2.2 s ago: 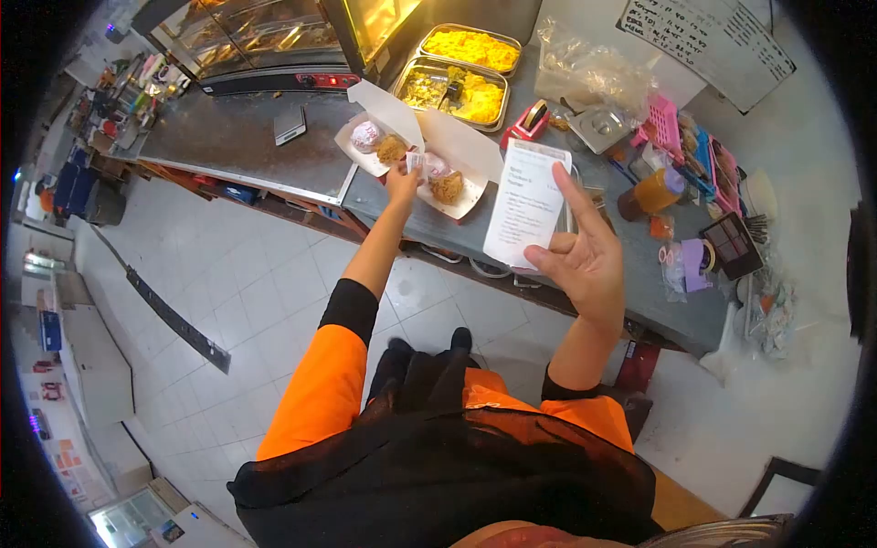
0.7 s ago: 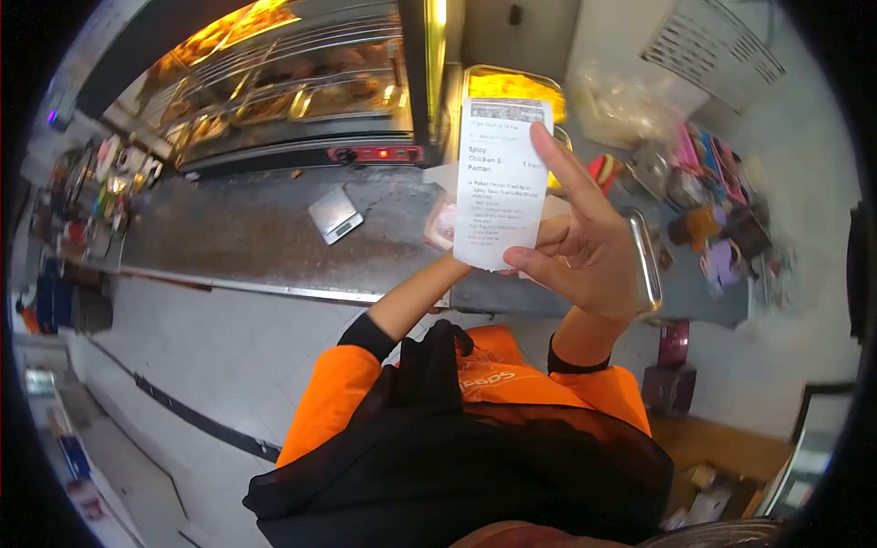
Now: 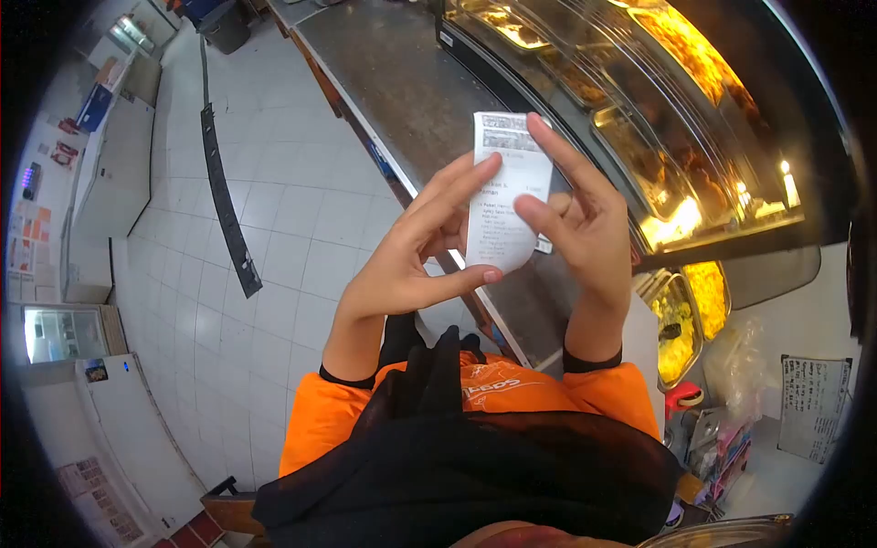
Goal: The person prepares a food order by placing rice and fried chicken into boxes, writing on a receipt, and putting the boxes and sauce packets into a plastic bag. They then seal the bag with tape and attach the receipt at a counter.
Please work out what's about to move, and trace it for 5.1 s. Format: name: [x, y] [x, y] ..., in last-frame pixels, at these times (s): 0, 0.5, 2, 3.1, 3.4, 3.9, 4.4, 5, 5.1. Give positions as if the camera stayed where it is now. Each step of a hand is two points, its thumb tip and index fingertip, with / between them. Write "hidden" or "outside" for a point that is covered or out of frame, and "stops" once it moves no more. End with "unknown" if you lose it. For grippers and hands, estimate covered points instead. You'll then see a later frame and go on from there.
white paper receipt: [507, 192] outside hidden hidden hidden hidden hidden hidden hidden
red and white takeaway box: hidden hidden hidden outside outside outside outside [233, 1] [242, 2]
left hand: [496, 276]/[499, 166] [350, 238]/[354, 216] [205, 87]/[207, 91] outside outside outside outside outside outside
right hand: [523, 215]/[535, 125] outside outside outside outside outside outside outside outside

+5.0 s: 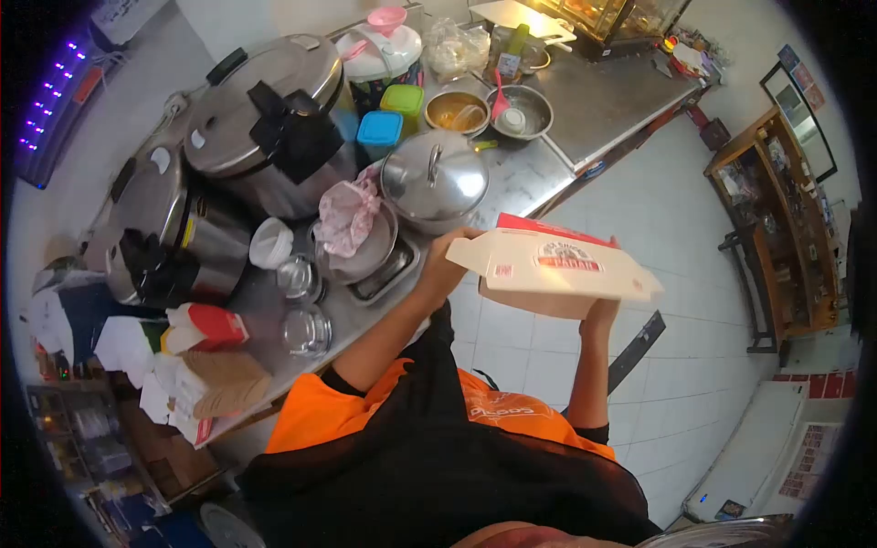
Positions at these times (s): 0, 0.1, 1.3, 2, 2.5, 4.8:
red and white takeaway box: [551, 270] [552, 248] [533, 157] [515, 145] [521, 141] [521, 141]
steel rice cooker lid with black handle: [263, 103] [263, 103] [263, 103] [247, 97] hidden [268, 120]
left hand: [484, 252]/[488, 243] [494, 221]/[496, 214] [433, 165]/[437, 165] [259, 57]/[244, 49] unknown
right hand: [624, 271]/[612, 241] [618, 230]/[606, 216] [564, 145]/[551, 152] [490, 84]/[496, 82] unknown

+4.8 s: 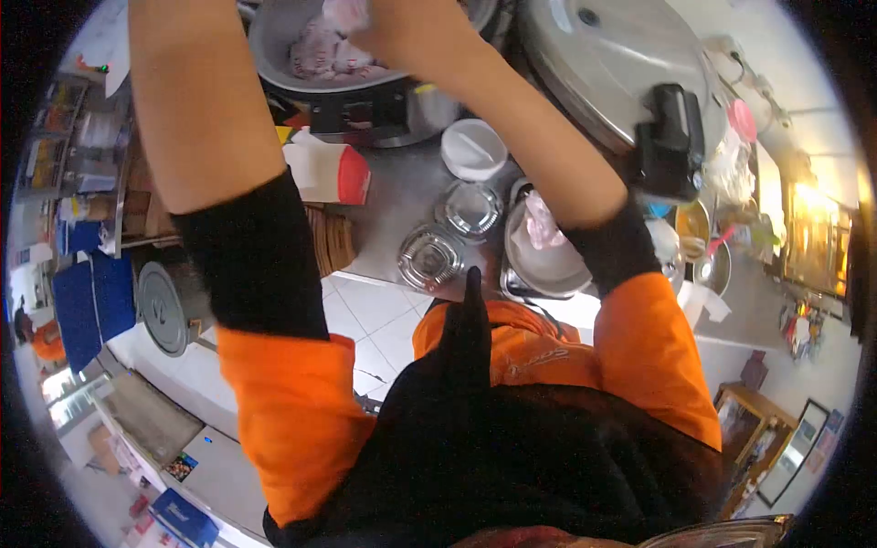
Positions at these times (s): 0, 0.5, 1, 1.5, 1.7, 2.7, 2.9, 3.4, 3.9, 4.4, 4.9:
paper-wrapped rice portion: hidden [672, 335] [664, 361] [697, 358] [690, 314] [672, 302] stops
steel rice cooker lid with black handle: hidden [364, 9] outside stops
small glass jar with metal lid: [430, 258] [430, 258] [440, 266] [412, 247] [405, 246] [405, 246] [405, 246] [405, 246] [405, 246] hidden hidden
small glass jar with metal lid: [470, 210] [470, 210] [470, 210] [407, 182] [414, 184] [414, 184] [414, 184] [414, 184] [414, 184] hidden hidden
shallow round metal bowl: [548, 247] [548, 247] [548, 247] [548, 247] [548, 247] [533, 251] [506, 252] [498, 246] stops
crumpled pink and white wrapper: [543, 219] [543, 219] [543, 219] [543, 219] [543, 219] [546, 214] [546, 219] [571, 286] [726, 228] [792, 214] [772, 194]

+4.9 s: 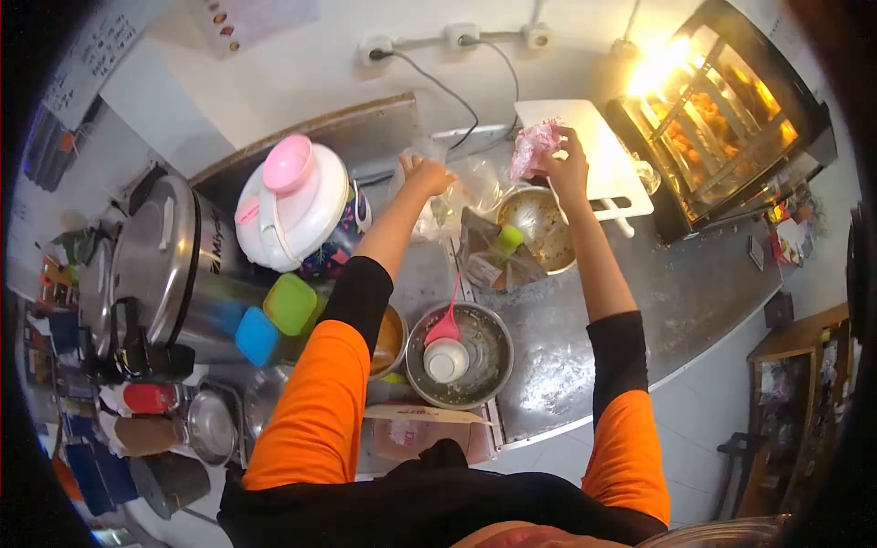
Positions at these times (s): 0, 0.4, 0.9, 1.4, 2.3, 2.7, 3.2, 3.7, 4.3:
red and white takeaway box: [425, 433] [425, 433] [425, 433] [425, 426] [682, 327] [704, 271] stops
crumpled pink and white wrapper: [536, 149] [455, 151] [429, 164] stops
clear plastic bag of scraps: [445, 199] [439, 192] [429, 196] [432, 182] stops
sliding glass door of food warmer: hidden hidden hidden hidden hidden hidden [807, 194] [783, 183] [730, 167]
left hand: [457, 171]/[442, 162] [415, 150]/[405, 150] [361, 154]/[361, 140] [250, 460]/[279, 428] [701, 301]/[694, 293] [659, 194]/[655, 184] [777, 280]/[781, 271] [772, 261]/[772, 255] [678, 276]/[676, 266]
right hand: [545, 149]/[554, 127] [450, 147]/[446, 130] [450, 204]/[449, 186] [472, 428]/[476, 422] [704, 346]/[696, 347] [747, 322]/[737, 322] [777, 246]/[769, 239] [804, 195]/[806, 195] [786, 172]/[784, 169]

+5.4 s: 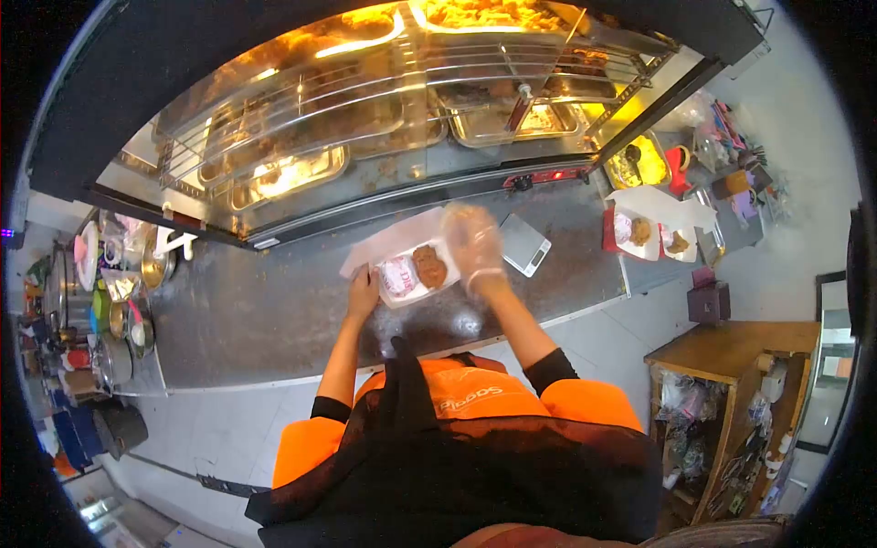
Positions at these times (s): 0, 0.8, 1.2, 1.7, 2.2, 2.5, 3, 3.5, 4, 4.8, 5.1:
white paper receipt: outside outside outside outside [433, 247] hidden hidden hidden hidden hidden hidden
red and white takeaway box: [411, 267] [435, 254] [435, 254] [435, 254] [435, 254] [435, 254] [440, 246] [555, 234] [631, 231] [623, 232] [623, 232]
sliding glass door of food warmer: [438, 110] [537, 104] [526, 105] [526, 105] [526, 105] [526, 105] hidden hidden hidden hidden hidden
left hand: [376, 267]/[371, 264] [502, 286]/[521, 279] [283, 278]/[276, 252] [151, 210]/[142, 214] [195, 243]/[197, 239] [345, 265]/[340, 263] [399, 252]/[384, 253] [530, 234]/[516, 234] [626, 224]/[612, 219] [635, 269]/[630, 261] [635, 258]/[626, 252]
right hand: [450, 227]/[456, 212] [621, 120]/[630, 123] [305, 290]/[305, 259] outside [442, 269]/[442, 264] [446, 293]/[446, 284] [585, 318]/[593, 297] [695, 246]/[695, 241] [691, 252]/[688, 249] [699, 268]/[698, 264] [693, 251]/[693, 244]

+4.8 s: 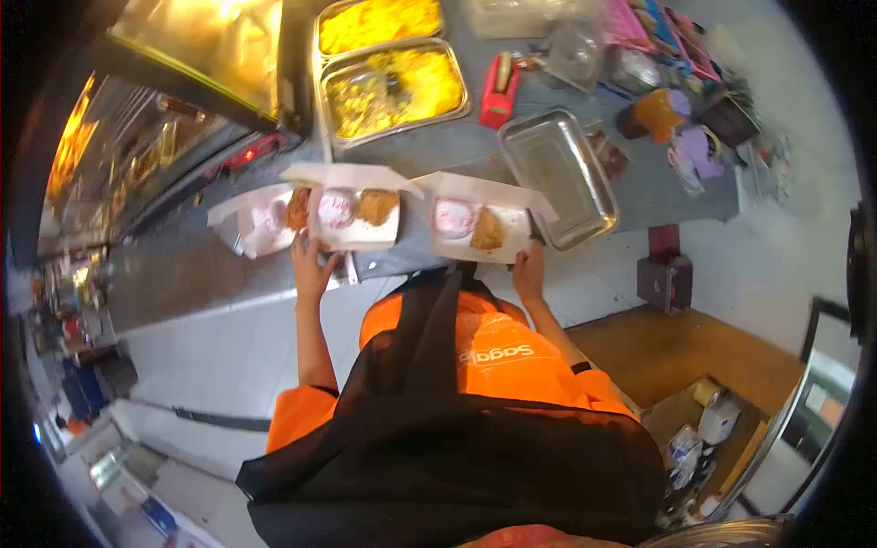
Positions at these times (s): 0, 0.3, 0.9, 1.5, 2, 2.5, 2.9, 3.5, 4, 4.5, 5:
white paper receipt: hidden hidden hidden [372, 274] [476, 403] [436, 382] [308, 210] [297, 16] [310, 15] [289, 30] [229, 89]
red and white takeaway box: [263, 221] [263, 221] [276, 216] [283, 212] stops
red and white takeaway box: [354, 207] [358, 199] [358, 171] [358, 171] [358, 171] [358, 171] [358, 171] [358, 171] [358, 171] [358, 171] hidden
red and white takeaway box: [478, 223] [473, 202] [460, 166] stops
small sauce packet: hidden hidden hidden hidden hidden hidden hidden hidden hidden outside [265, 164]
left hand: [338, 253]/[322, 245] [344, 238]/[326, 231] [257, 237]/[246, 240] [377, 283]/[343, 250] [471, 399]/[453, 372] [442, 400]/[435, 366] [348, 247]/[291, 164] [341, 36]/[274, 9] [359, 33]/[288, 14] [341, 61]/[277, 22] [292, 136]/[224, 54]
right hand: [522, 250]/[524, 243] [517, 222]/[521, 210] [498, 213]/[497, 207] [391, 284]/[393, 272] [488, 406]/[486, 396] [447, 354]/[441, 339] [472, 52]/[466, 42] outside outside outside [304, 196]/[289, 186]

